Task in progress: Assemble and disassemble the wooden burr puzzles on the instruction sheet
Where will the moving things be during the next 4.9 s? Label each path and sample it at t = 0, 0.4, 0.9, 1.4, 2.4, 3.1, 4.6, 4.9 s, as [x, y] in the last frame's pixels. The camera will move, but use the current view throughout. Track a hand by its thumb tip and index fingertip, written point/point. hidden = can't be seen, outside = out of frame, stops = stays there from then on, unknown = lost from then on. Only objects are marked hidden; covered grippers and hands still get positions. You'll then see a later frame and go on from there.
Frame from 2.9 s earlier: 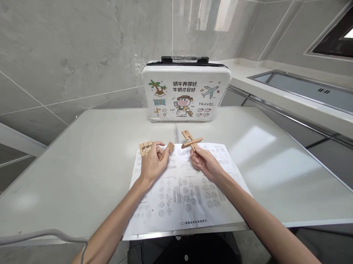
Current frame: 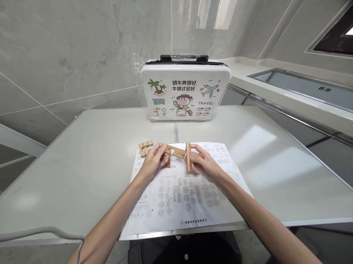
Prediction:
flat wooden puzzle piece with closed slot: [188, 157] [186, 157] [186, 158] [187, 158] [185, 160] [176, 157] [167, 148] [167, 148]
flat notched wooden puzzle piece: [176, 152] [170, 161] [176, 160] [176, 159] [176, 160] [169, 159] [161, 151] [161, 151]
left hand: [168, 144]/[167, 153] [170, 146]/[165, 157] [177, 151]/[176, 156] [178, 152]/[177, 151] [187, 175]/[184, 149] [182, 167]/[181, 149] [174, 157]/[167, 141] [174, 157]/[167, 141]
right hand: [188, 156]/[187, 151] [186, 155]/[185, 149] [185, 156]/[185, 151] [187, 157]/[187, 152] [187, 157]/[186, 152] [186, 160]/[178, 156] stops

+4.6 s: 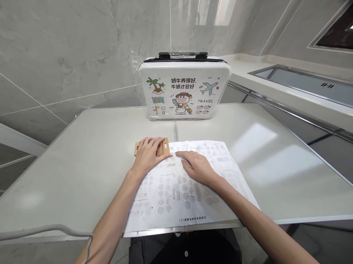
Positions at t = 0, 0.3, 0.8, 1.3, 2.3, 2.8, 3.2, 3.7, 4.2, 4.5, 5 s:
pale notched wooden block: [137, 149] [137, 149] [137, 149] [137, 149] [140, 147] [139, 148] [157, 151] [185, 155] [184, 152] stops
pale notched wooden block: hidden hidden hidden hidden [143, 145] [143, 147] [161, 151] [192, 156] [195, 147] [195, 146] [191, 151]
pale notched wooden block: hidden hidden hidden hidden [147, 144] [146, 145] [165, 149] [197, 157] [200, 147] stops
left hand: [173, 156]/[167, 140] [173, 156]/[166, 140] [172, 156]/[169, 140] [173, 157]/[169, 141] [152, 150]/[146, 137] [152, 149]/[146, 138] [173, 160]/[163, 139] [201, 170]/[195, 141] [191, 164]/[186, 144] [192, 163]/[189, 143] [187, 161]/[190, 146]
right hand: [185, 161]/[175, 155] [185, 161]/[176, 155] [185, 161]/[176, 155] [185, 161]/[176, 155] [185, 160]/[176, 155] [185, 161]/[177, 155] [185, 152]/[180, 151] [190, 147]/[183, 150] [191, 146]/[190, 151] [194, 148]/[193, 150] [196, 146]/[196, 147]

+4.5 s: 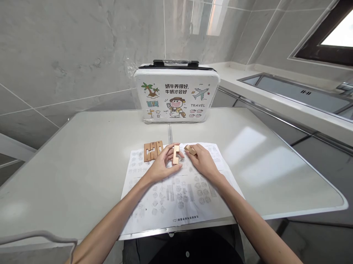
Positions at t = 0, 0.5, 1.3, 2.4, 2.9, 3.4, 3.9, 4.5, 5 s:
pale notched wooden block: [188, 149] [184, 154] [184, 154] hidden hidden [184, 153] [184, 152] [180, 153] [180, 156]
pale notched wooden block: [192, 150] [193, 150] [189, 149] [181, 151] [178, 151] [172, 149] [171, 148] [175, 152] [175, 154]
left hand: [184, 165]/[183, 146] [180, 162]/[183, 148] [178, 153]/[181, 156] [185, 159]/[188, 153] [186, 162]/[179, 149] [181, 153]/[174, 148] [181, 154]/[171, 145] [187, 164]/[176, 148] [180, 157]/[177, 149]
right hand: [188, 151]/[187, 153] [190, 148]/[189, 150] [193, 143]/[184, 151] [183, 153]/[186, 153] [184, 153]/[185, 153] [186, 152]/[188, 150] [187, 151]/[183, 152] [184, 155]/[188, 154] [184, 156]/[187, 156]

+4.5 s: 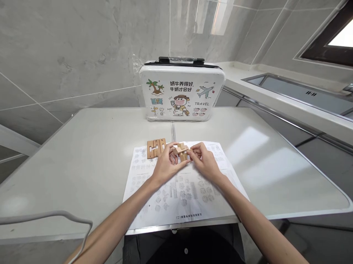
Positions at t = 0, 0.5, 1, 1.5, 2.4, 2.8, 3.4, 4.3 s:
pale notched wooden block: [183, 152] [183, 153] [184, 153] [185, 155] [184, 152] [186, 153] [206, 139] [211, 140]
pale notched wooden block: [184, 150] [184, 153] [184, 152] [184, 152] [185, 151] [186, 152] [206, 139] [213, 140]
pale notched wooden block: [179, 149] [179, 150] [180, 153] [180, 155] [182, 151] [185, 152] [204, 140] [210, 141]
left hand: [190, 161]/[179, 145] [184, 154]/[181, 146] [189, 159]/[184, 148] [190, 164]/[184, 147] [188, 159]/[184, 144] [189, 162]/[185, 145] [186, 156]/[185, 152] [180, 153]/[181, 152]
right hand: [188, 152]/[192, 152] [188, 153]/[191, 153] [189, 152]/[191, 153] [189, 150]/[191, 153] [190, 149]/[193, 160] [192, 151]/[193, 161] [204, 139]/[204, 144] [205, 139]/[208, 143]

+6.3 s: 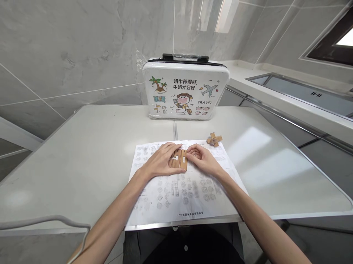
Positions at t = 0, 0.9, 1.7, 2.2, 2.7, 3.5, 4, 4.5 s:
flat wooden puzzle piece with closed slot: [183, 160] [188, 151] [199, 140] [199, 142] [193, 145] [191, 147] [186, 151] [185, 153]
flat notched wooden puzzle piece: [176, 159] [178, 158] [186, 150] [186, 146] [187, 147] [189, 149] [189, 151] [190, 152]
left hand: [185, 173]/[185, 147] [181, 166]/[178, 161] [181, 149]/[176, 157] [179, 145]/[178, 155] [181, 146]/[177, 155] [182, 147]/[179, 157] [183, 149]/[180, 158] [185, 150]/[181, 159]
right hand: [186, 154]/[187, 153] [185, 158]/[192, 143] [203, 143]/[202, 136] [206, 150]/[200, 136] [195, 160]/[196, 140] [192, 162]/[195, 142] [188, 166]/[192, 145] [185, 168]/[191, 146]

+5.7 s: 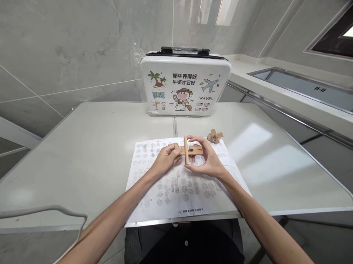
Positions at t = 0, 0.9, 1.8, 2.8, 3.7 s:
flat wooden puzzle piece with closed slot: [186, 150] [186, 151] [163, 131] [172, 134] [188, 148]
flat notched wooden puzzle piece: [191, 150] [191, 151] [168, 127] [176, 130] [184, 146]
flat notched wooden puzzle piece: [169, 163] [169, 163] [169, 163] [178, 155] [205, 147]
left hand: [184, 147]/[176, 156] [185, 147]/[179, 159] [161, 130]/[162, 140] [172, 135]/[172, 143] [181, 149]/[184, 151]
right hand: [185, 167]/[190, 144] [185, 167]/[189, 143] [176, 170]/[170, 154] [180, 160]/[180, 156] [208, 134]/[205, 135]

